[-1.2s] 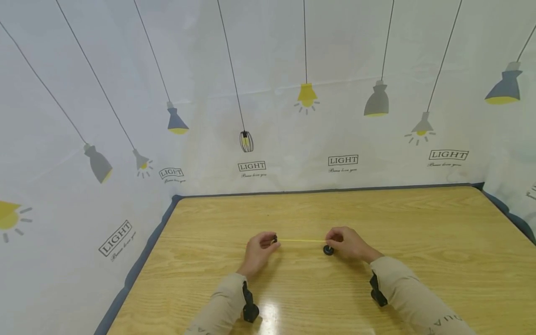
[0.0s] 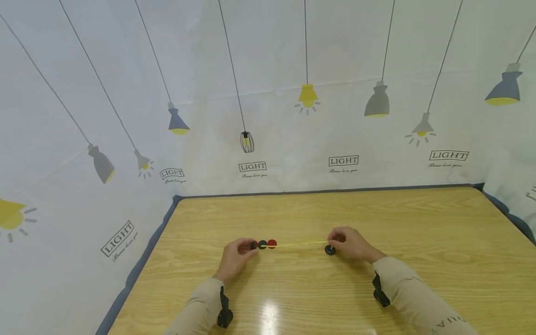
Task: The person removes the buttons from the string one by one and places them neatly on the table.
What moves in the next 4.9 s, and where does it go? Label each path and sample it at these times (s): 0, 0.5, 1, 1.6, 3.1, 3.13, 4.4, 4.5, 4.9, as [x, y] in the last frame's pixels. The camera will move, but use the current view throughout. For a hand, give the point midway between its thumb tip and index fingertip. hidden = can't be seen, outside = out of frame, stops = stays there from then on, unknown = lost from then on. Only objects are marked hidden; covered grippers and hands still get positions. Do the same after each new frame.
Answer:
black button: [253, 246] [242, 244] [242, 245] [242, 244] hidden hidden [244, 245] stops
yellow string: [298, 244] [297, 248] [296, 251] [297, 251] [296, 252] [296, 252] [277, 252] stops
left hand: [258, 241] [247, 240] [247, 240] [248, 239] [259, 234] [261, 235] [312, 235] [313, 236] [317, 241]

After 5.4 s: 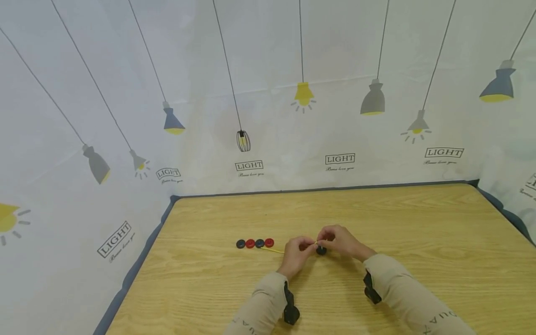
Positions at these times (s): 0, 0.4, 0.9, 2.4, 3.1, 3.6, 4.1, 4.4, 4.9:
black button: [322, 250] [320, 251] [316, 250] [314, 248] [316, 246] [319, 243] [317, 238] [315, 237] [312, 240]
yellow string: [279, 251] [278, 252] [276, 252] [274, 251] [274, 251] [307, 252] [307, 252] [309, 246] [312, 252]

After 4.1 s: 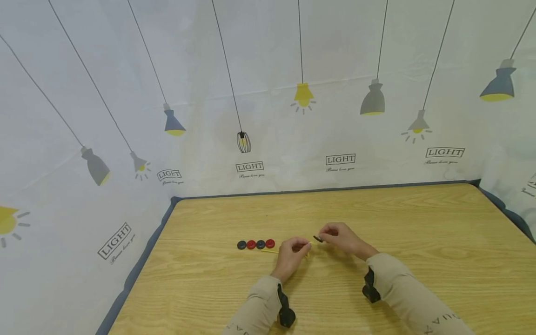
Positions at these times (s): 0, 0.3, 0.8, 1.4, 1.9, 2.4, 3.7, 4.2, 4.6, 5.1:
black button: [318, 239] [315, 238] [313, 240] [307, 239] [293, 235] [279, 233] [254, 240] [248, 245] [240, 243] [231, 240]
yellow string: [308, 253] [310, 247] [313, 252] [307, 258] [304, 236] [301, 235] [298, 241] [298, 242] [302, 249] [304, 248]
left hand: [309, 240] [310, 239] [311, 235] [308, 233] [295, 230] [283, 228] [258, 235] [254, 239] [244, 239] [236, 235]
right hand: [317, 232] [315, 230] [312, 233] [313, 233] [319, 232] [324, 233] [335, 237] [339, 235] [342, 235] [343, 236]

